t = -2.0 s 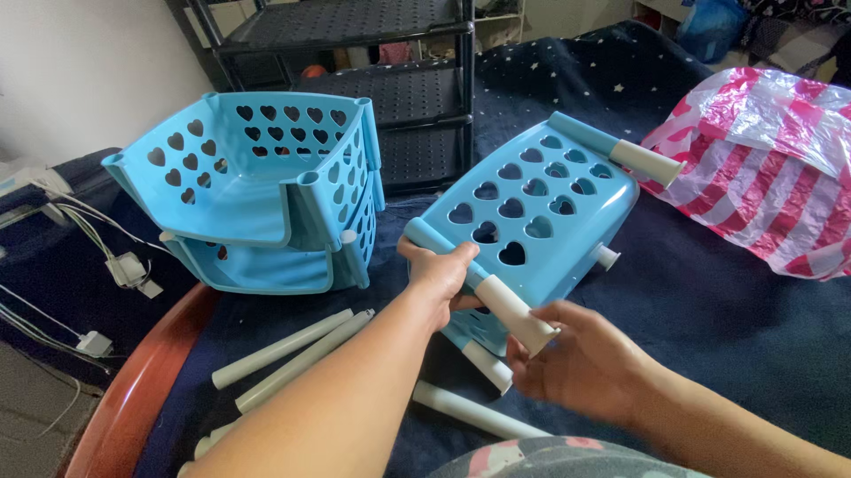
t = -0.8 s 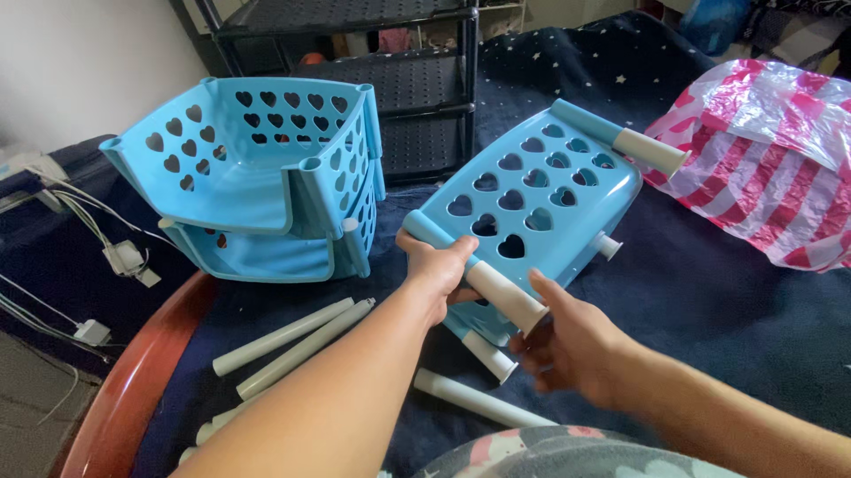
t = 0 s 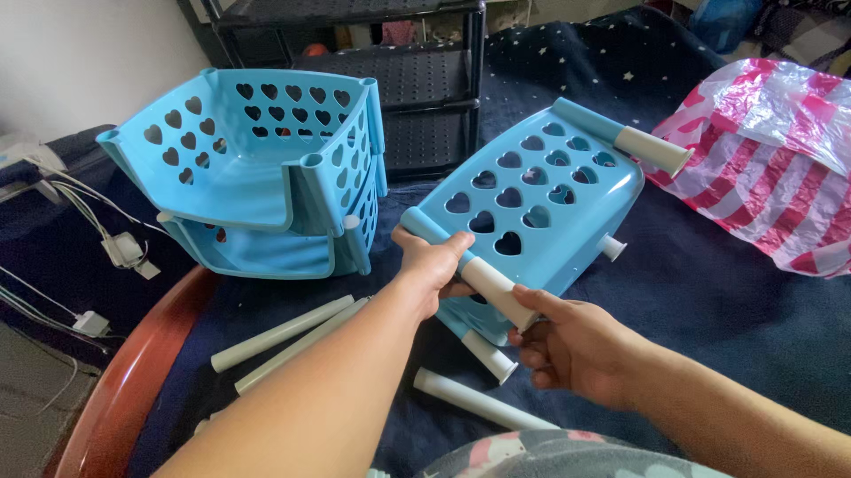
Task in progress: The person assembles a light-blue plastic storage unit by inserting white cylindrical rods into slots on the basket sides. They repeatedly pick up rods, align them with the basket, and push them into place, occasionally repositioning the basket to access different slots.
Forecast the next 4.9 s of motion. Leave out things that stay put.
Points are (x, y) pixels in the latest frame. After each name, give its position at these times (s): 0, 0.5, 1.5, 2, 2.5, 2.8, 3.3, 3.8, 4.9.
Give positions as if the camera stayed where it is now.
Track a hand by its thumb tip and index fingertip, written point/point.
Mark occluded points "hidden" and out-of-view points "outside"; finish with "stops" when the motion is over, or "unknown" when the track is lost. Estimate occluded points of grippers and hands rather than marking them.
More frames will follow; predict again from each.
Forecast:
light-blue basket with heart cutouts: (525, 215) (509, 213) (494, 217) (501, 212) (497, 211) (500, 210) (504, 213) (506, 208) (514, 213)
short white flanged leg tube: (499, 292) (530, 317) (563, 413) stops
short white flanged leg tube: (489, 356) (489, 356) (486, 347) (484, 343) (486, 342) (488, 339) (493, 344) (492, 332) (490, 339)
left hand: (472, 233)/(419, 224) (444, 212)/(396, 217) (411, 188)/(397, 209) (417, 189)/(394, 208) (413, 190)/(388, 213) (416, 190)/(388, 212) (419, 194)/(390, 212) (418, 183)/(393, 206) (421, 191)/(384, 211)
right hand: (523, 291)/(510, 330) (526, 332)/(554, 327) (488, 375)/(512, 352) (492, 342)/(485, 366) (497, 364)/(503, 346) (496, 334)/(489, 363) (500, 346)/(505, 370) (493, 354)/(500, 323) (492, 359)/(497, 373)

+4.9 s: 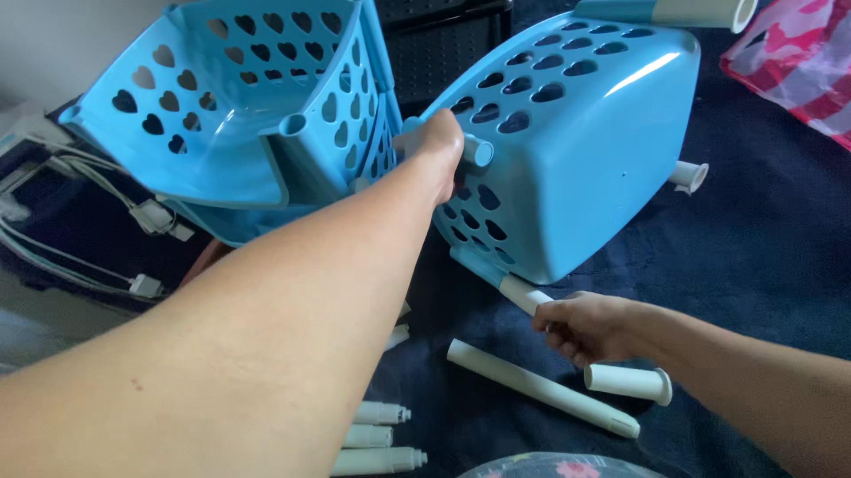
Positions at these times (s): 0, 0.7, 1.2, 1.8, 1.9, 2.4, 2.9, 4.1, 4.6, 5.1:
short white flanged leg tube: (529, 299) (530, 297) (580, 307) (541, 176) (541, 174) (535, 178) (533, 178) (525, 191) (519, 189) (514, 200)
left hand: (439, 124)/(397, 152) (443, 108)/(400, 138) (450, 94)/(399, 123) (457, 109)/(409, 134) (459, 113)/(411, 138) (468, 117)/(419, 137) (470, 119)/(420, 141) (470, 124)/(412, 142) (471, 126)/(421, 142) (471, 136)/(422, 150)
right hand: (532, 321)/(538, 334) (538, 292)/(539, 312) (580, 336)/(582, 297) (541, 210)/(568, 169) (537, 207)/(564, 173) (557, 160)/(543, 202) (545, 184)/(578, 190) (554, 187)/(557, 218) (543, 185)/(543, 209) (525, 236)/(548, 193)

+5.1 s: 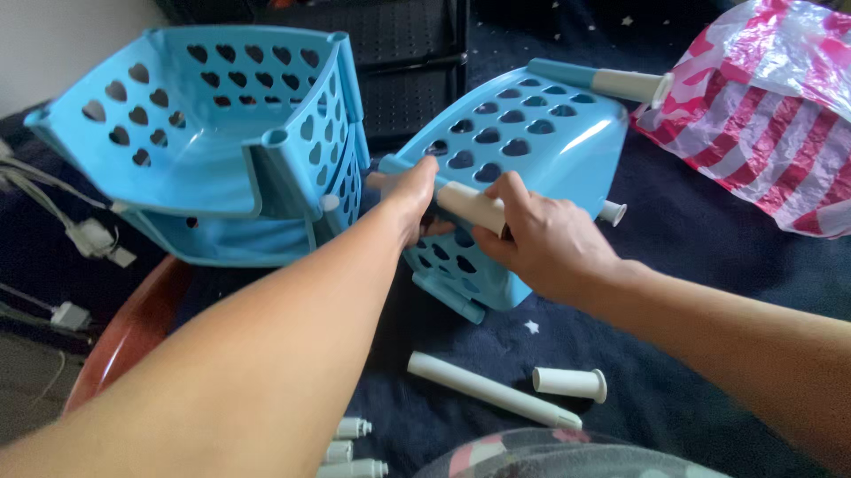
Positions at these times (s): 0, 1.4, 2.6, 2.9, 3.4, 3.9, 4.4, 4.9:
light-blue basket with heart cutouts: (511, 175) (505, 167) (511, 166) (509, 167) (513, 159) (499, 163) (504, 158) (518, 168)
short white flanged leg tube: (473, 207) (462, 196) (474, 180) (472, 175) (468, 178) (480, 116) (537, 82) (585, 48)
left hand: (436, 159)/(392, 172) (421, 160)/(391, 178) (426, 148)/(416, 168) (428, 147)/(393, 166) (430, 150)/(387, 166) (424, 176)/(367, 186) (422, 221)/(443, 237) (456, 246)/(485, 257)
right hand: (483, 236)/(501, 202) (452, 204)/(473, 190) (471, 198)/(497, 180) (464, 181)/(487, 178) (462, 209)/(477, 174) (477, 121)/(492, 112) (521, 69)/(533, 88) (613, 254)/(663, 190)

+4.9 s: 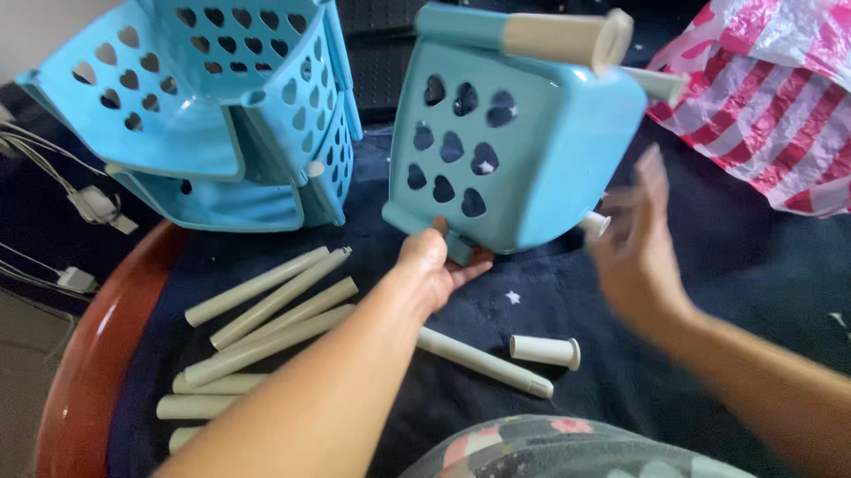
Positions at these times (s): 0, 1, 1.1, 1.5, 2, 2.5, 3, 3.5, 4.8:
light-blue basket with heart cutouts: (505, 139) (507, 127) (504, 128) (505, 141) (508, 139) (506, 135) (487, 130) (479, 127) (492, 133)
short white flanged leg tube: (545, 351) (531, 253) (529, 251) (511, 260) (508, 255) (496, 249) (499, 232) (495, 222) (481, 237)
left hand: (441, 218)/(471, 230) (463, 208)/(490, 218) (463, 209)/(491, 222) (460, 224)/(491, 233) (459, 223)/(488, 232) (420, 196)/(446, 205) (417, 207)/(438, 207) (407, 205)/(429, 212) (410, 205)/(430, 211)
right hand: (592, 227)/(644, 161) (536, 279)/(547, 249) (536, 273)/(546, 249) (542, 235)/(522, 268) (510, 254)/(532, 262) (498, 248)/(514, 267) (528, 250)/(513, 216) (512, 250)/(530, 218) (482, 236)/(511, 257)

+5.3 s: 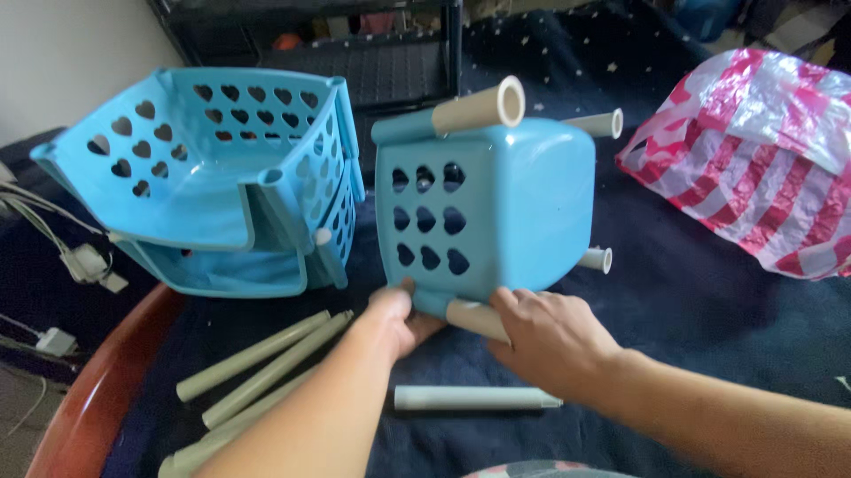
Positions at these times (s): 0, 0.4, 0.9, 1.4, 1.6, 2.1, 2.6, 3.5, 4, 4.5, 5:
light-blue basket with heart cutouts: (481, 212) (480, 208) (488, 210) (479, 210) (490, 213) (492, 209) (496, 199) (481, 175) (481, 175) (492, 168) (480, 166)
short white flanged leg tube: (479, 320) (485, 311) (486, 314) (484, 314) (486, 320) (493, 310) (490, 302) (493, 292) (500, 295) (524, 287) (514, 274)
left hand: (411, 278)/(431, 280) (410, 278)/(428, 282) (409, 271)/(428, 274) (412, 275)/(429, 278) (412, 271)/(428, 273) (418, 274)/(429, 274) (420, 258)/(429, 260) (411, 226)/(389, 229) (413, 227)/(388, 232) (430, 218)/(401, 225) (422, 218)/(394, 226)
right hand: (486, 343)/(502, 309) (489, 307)/(506, 331) (491, 346)/(508, 302) (488, 299)/(499, 332) (492, 298)/(492, 335) (492, 304)/(521, 311) (489, 328)/(515, 309) (502, 312)/(505, 334) (512, 327)/(526, 304) (543, 269)/(531, 304) (520, 296)/(516, 261)

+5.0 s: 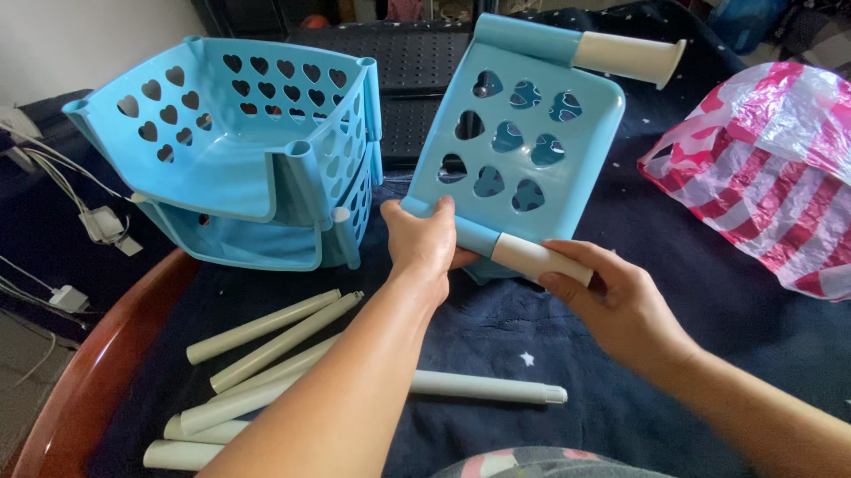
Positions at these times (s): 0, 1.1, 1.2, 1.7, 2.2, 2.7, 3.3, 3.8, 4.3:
light-blue basket with heart cutouts: (516, 149) (517, 151) (518, 150) (526, 150) (522, 150) (536, 154) (529, 156) (529, 150) (546, 157)
short white flanged leg tube: (541, 262) (546, 258) (548, 259) (550, 261) (560, 248) (567, 265) (565, 270) (564, 254) (582, 264)
left hand: (451, 197)/(420, 203) (450, 161)/(433, 180) (450, 161)/(433, 179) (461, 161)/(440, 182) (460, 164)/(444, 188) (469, 167)/(449, 189) (464, 171)/(445, 196) (465, 162)/(446, 188) (480, 163)/(459, 186)
right hand: (547, 284)/(544, 249) (570, 283)/(571, 253) (567, 288)/(565, 253) (565, 284)/(559, 281) (603, 227)/(584, 250) (599, 257)/(605, 254) (589, 256)/(572, 288) (607, 226)/(592, 255) (603, 238)/(614, 258)

